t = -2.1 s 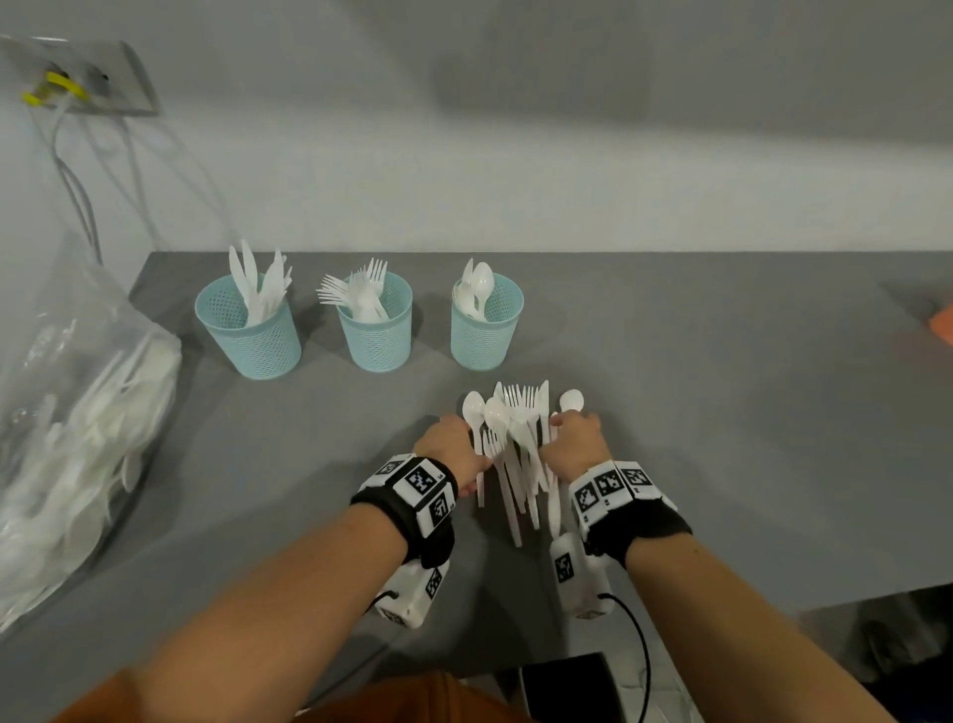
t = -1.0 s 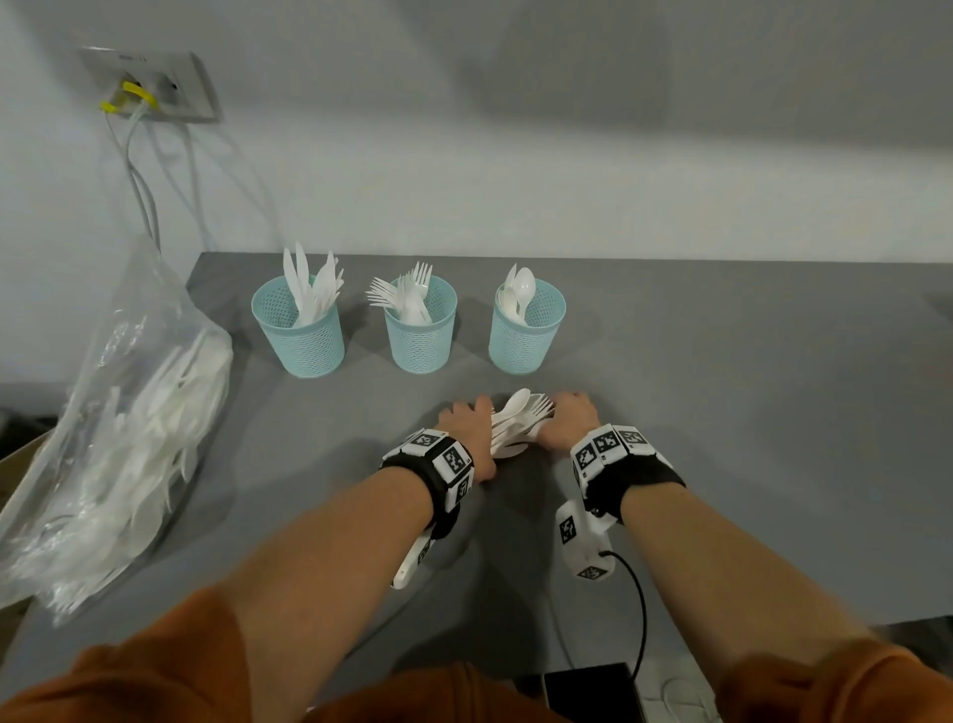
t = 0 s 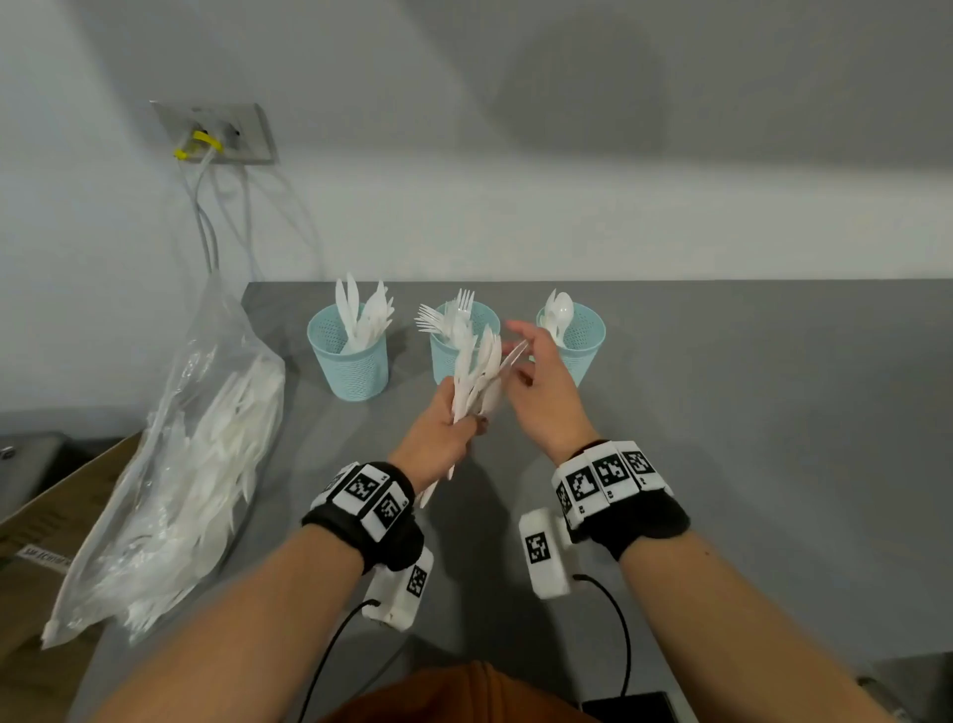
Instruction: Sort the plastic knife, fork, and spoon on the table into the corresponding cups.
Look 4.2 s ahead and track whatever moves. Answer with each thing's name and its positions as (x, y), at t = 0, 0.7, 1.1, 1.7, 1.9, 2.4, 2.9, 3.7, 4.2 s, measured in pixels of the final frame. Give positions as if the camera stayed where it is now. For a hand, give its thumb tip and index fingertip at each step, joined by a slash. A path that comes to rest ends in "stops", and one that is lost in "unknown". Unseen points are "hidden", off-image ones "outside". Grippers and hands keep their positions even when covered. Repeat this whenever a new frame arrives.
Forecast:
bunch of white plastic cutlery: (475, 377) (391, 350) (384, 350) (315, 305) (276, 299) (259, 291) (255, 282) (275, 280) (289, 286)
white plastic knife: hidden (486, 269) (401, 297) (371, 288) (345, 269) (347, 318) hidden hidden hidden
white plastic knife: hidden hidden hidden hidden hidden hidden hidden (318, 313) (345, 310)
left hand: (481, 419)/(483, 379) (419, 377)/(411, 373) (414, 362)/(395, 329) (330, 308)/(339, 322) (274, 295)/(307, 315) (248, 292)/(282, 300) (242, 287)/(275, 289) (286, 293)/(289, 285) (286, 296)/(305, 294)
right hand: (511, 371)/(503, 326) (512, 228)/(498, 227) (371, 302)/(408, 288) (407, 202)/(386, 208) (357, 186)/(354, 201) (346, 209)/(327, 223) (319, 258)/(320, 257) (339, 226)/(346, 234) (356, 292)/(361, 300)

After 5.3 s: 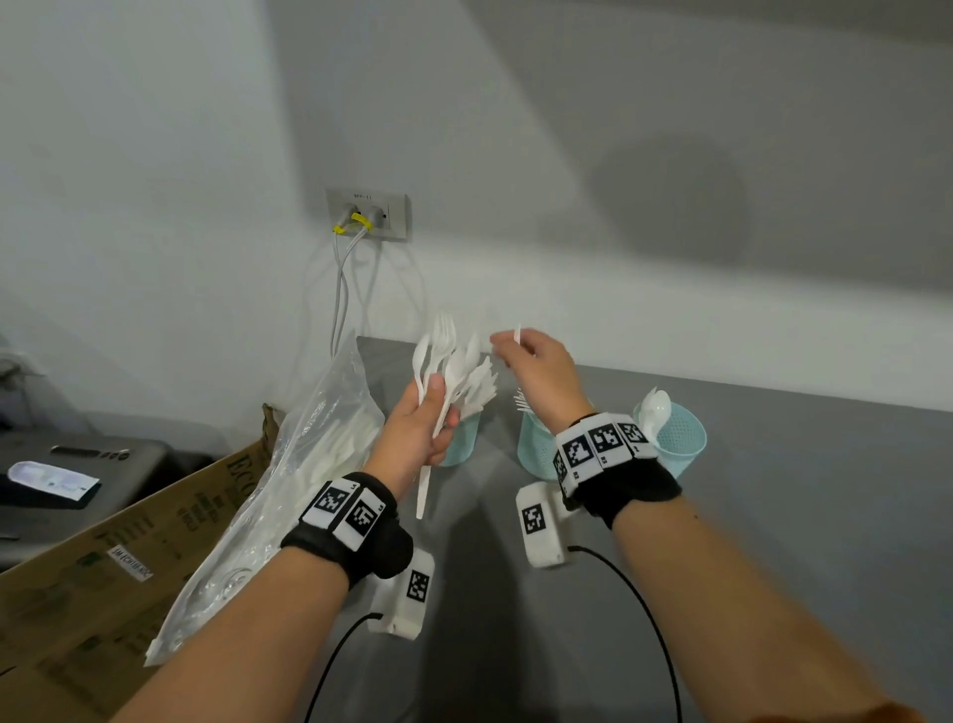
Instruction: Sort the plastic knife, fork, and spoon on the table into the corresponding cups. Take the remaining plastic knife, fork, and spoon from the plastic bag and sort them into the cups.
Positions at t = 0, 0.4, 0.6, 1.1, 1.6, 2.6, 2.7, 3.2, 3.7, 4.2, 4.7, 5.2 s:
bunch of white plastic cutlery: (442, 370) (449, 373) (468, 387) (448, 378) (464, 335) (511, 342) (510, 341) (533, 349) (672, 377) (713, 401) (661, 416) hidden
clear plastic bag of cutlery: (283, 484) (283, 484) (283, 484) (283, 484) (283, 484) (283, 484) (283, 484) (283, 484) (283, 484) (283, 484) (283, 484) (268, 502)
small bunch of white plastic forks: (518, 340) (517, 366) (526, 346) (597, 293) (521, 380) (632, 349) (628, 330) (567, 401) (567, 401) (567, 401) hidden hidden
left hand: (437, 371)/(456, 387) (477, 389)/(474, 388) (492, 408)/(485, 377) (462, 388)/(454, 393) (465, 346)/(486, 357) (511, 379)/(533, 378) (510, 383)/(531, 378) (542, 381)/(542, 379) (659, 417)/(662, 400) (670, 448)/(652, 429) (652, 444)/(647, 428) (373, 431)/(376, 410)
right hand: (493, 335)/(490, 342) (492, 362)/(477, 370) (491, 329)/(491, 357) (612, 254)/(600, 274) (479, 383)/(483, 390) (612, 319)/(597, 339) (616, 298)/(597, 319) (591, 327)/(569, 338) (649, 359)/(651, 379) (682, 405)/(688, 421) (679, 430)/(695, 406) (461, 448)/(448, 445)

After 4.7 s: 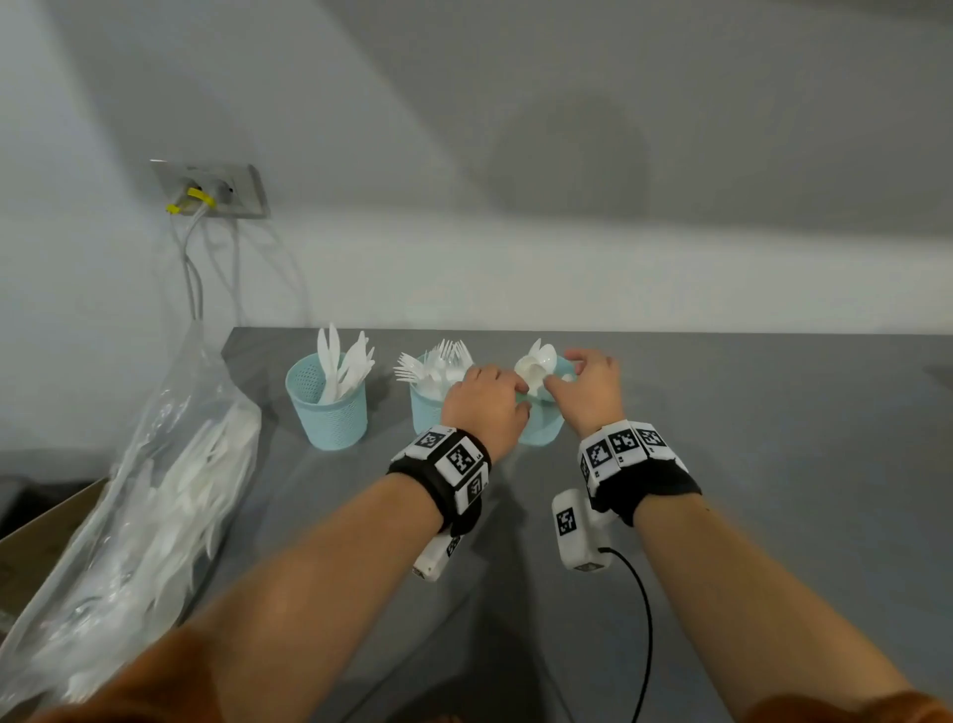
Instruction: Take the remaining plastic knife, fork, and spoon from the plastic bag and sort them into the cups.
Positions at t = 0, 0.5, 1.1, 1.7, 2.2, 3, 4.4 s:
clear plastic bag of cutlery: (156, 514) (138, 519) (153, 561) (390, 481) (417, 458) (380, 471) (394, 507)
left hand: (526, 396)/(523, 382) (221, 425)/(223, 401) (7, 552)/(79, 518) (207, 494)/(178, 510) (178, 461)/(172, 457) (131, 434)/(125, 436) (280, 500)/(266, 506)
right hand: (551, 379)/(566, 355) (328, 428)/(315, 427) (162, 474)/(174, 474) (469, 424)/(465, 417) (191, 446)/(203, 434) (537, 415)/(538, 421) (471, 479)/(474, 483)

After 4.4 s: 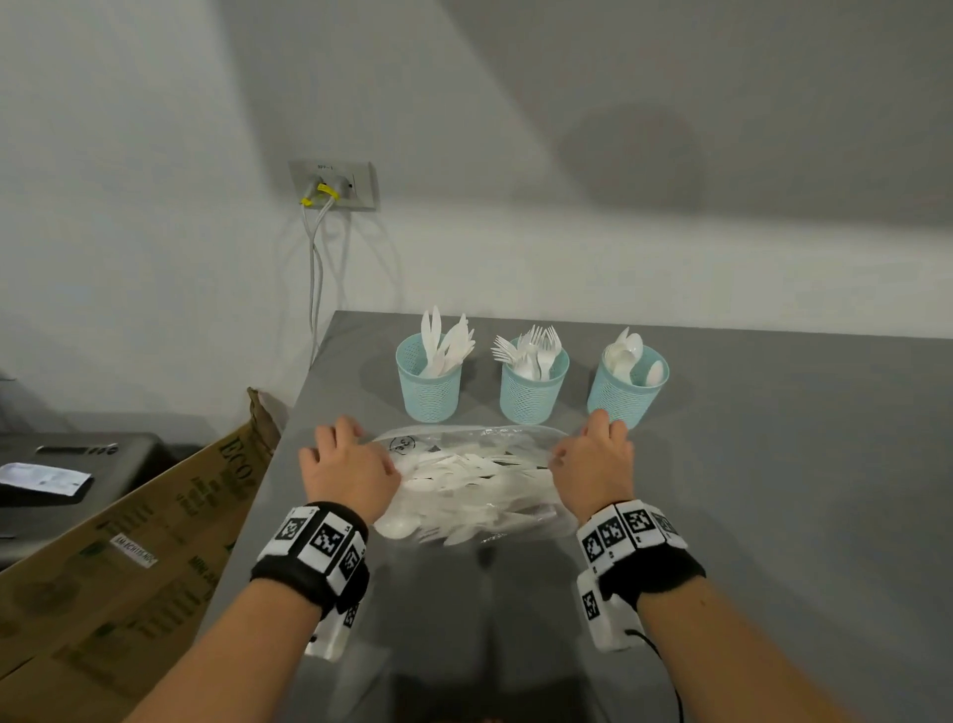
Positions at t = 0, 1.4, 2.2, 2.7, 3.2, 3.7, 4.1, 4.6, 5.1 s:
bunch of white plastic cutlery, mostly spoons: hidden hidden hidden hidden hidden hidden (473, 475) (498, 435) (475, 411)
left hand: (393, 460)/(379, 465) (397, 434)/(395, 439) (415, 467)/(406, 451) (398, 503)/(396, 427) (394, 530)/(405, 432) (399, 519)/(407, 422) (402, 510)/(408, 415) (396, 495)/(394, 416) (448, 390)/(457, 355)
right hand: (564, 454)/(565, 459) (597, 474)/(561, 467) (601, 495)/(563, 489) (564, 478)/(546, 471) (542, 518)/(528, 461) (482, 508)/(482, 452) (481, 498)/(484, 465) (501, 459)/(504, 436) (469, 441)/(472, 426)

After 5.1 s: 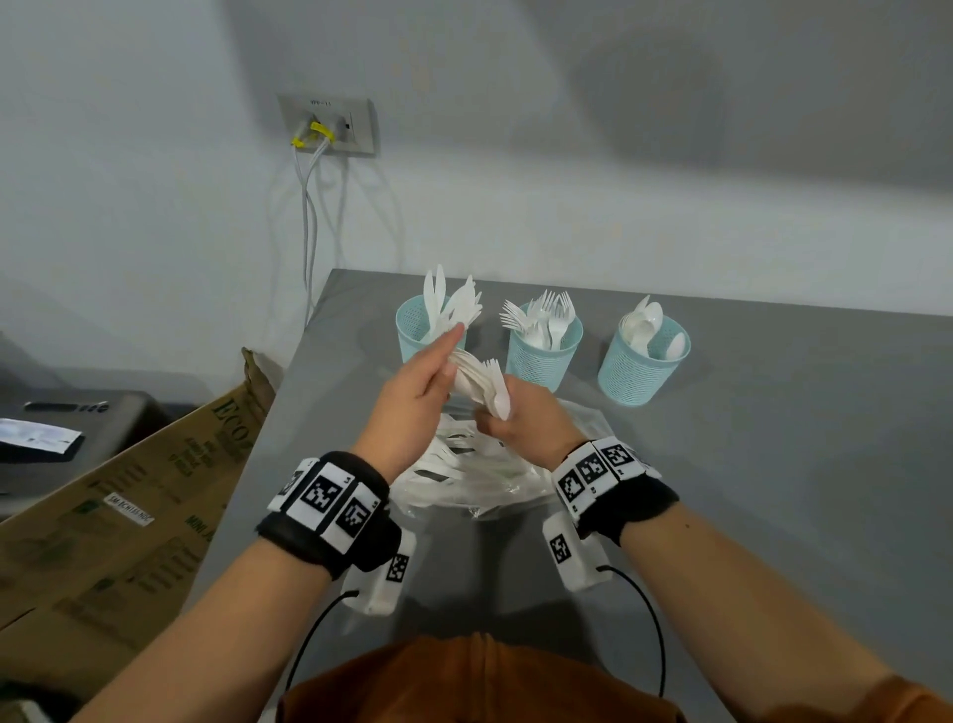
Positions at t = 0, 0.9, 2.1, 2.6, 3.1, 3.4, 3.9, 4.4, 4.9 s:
bunch of white plastic cutlery, mostly spoons: (481, 382) (445, 362) (430, 370) (425, 362) (428, 348) (434, 352) (431, 371) (426, 350) (372, 324)
white plastic knife: hidden hidden hidden hidden (471, 330) (489, 262) (448, 338) (442, 254) (453, 298)
left hand: (453, 358)/(463, 320) (468, 413)/(472, 376) (475, 389)/(463, 388) (469, 384)/(460, 374) (463, 376)/(454, 375) (453, 370)/(441, 360) (444, 381)/(437, 362) (452, 371)/(442, 384) (407, 339)/(414, 334)
right hand: (474, 413)/(477, 398) (411, 373)/(446, 297) (456, 336)/(457, 338) (449, 344)/(452, 341) (461, 328)/(465, 330) (478, 258)/(479, 275) (443, 351)/(423, 346) (444, 223)/(444, 231) (446, 291)/(447, 305)

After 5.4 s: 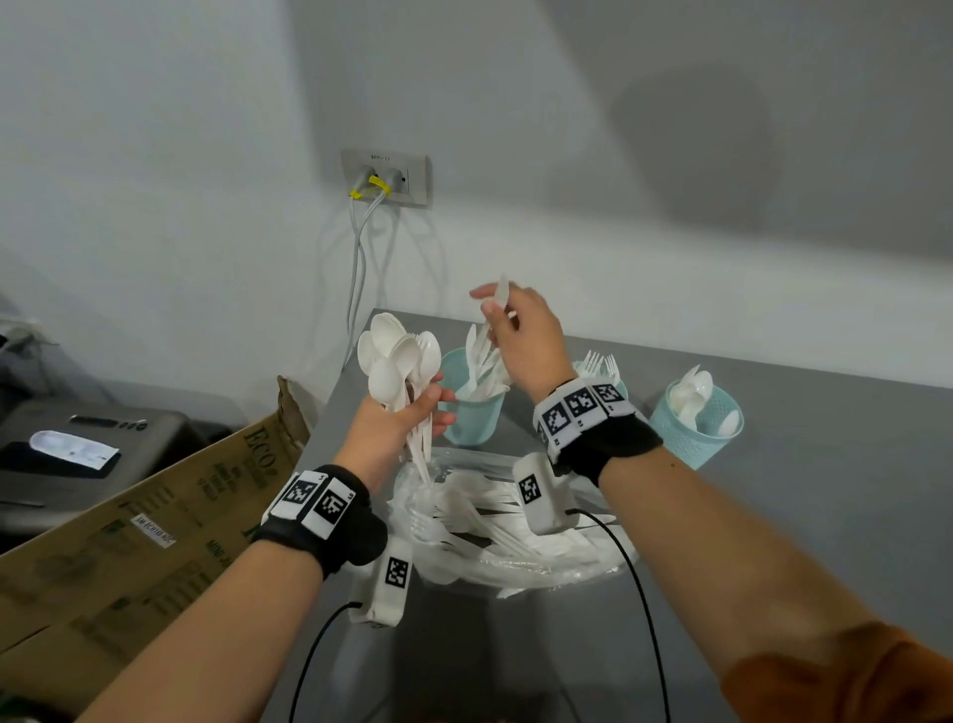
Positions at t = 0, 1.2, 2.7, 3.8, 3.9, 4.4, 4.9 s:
bunch of white plastic cutlery, mostly spoons: (399, 373) (434, 370) (491, 385) (537, 369) (551, 377) (613, 381) (758, 390)
white plastic fork: hidden (480, 375) (555, 312) (596, 384) (596, 384) hidden hidden
left hand: (437, 387)/(444, 375) (464, 384)/(477, 387) (519, 402)/(510, 405) (548, 396)/(548, 370) (560, 401)/(569, 375) (630, 412)/(622, 385) (697, 470)/(683, 434)
right hand: (488, 298)/(471, 289) (489, 331)/(487, 331) (575, 257)/(581, 278) (614, 350)/(600, 355) (631, 325)/(606, 310) (588, 401)/(624, 329) (740, 366)/(742, 388)

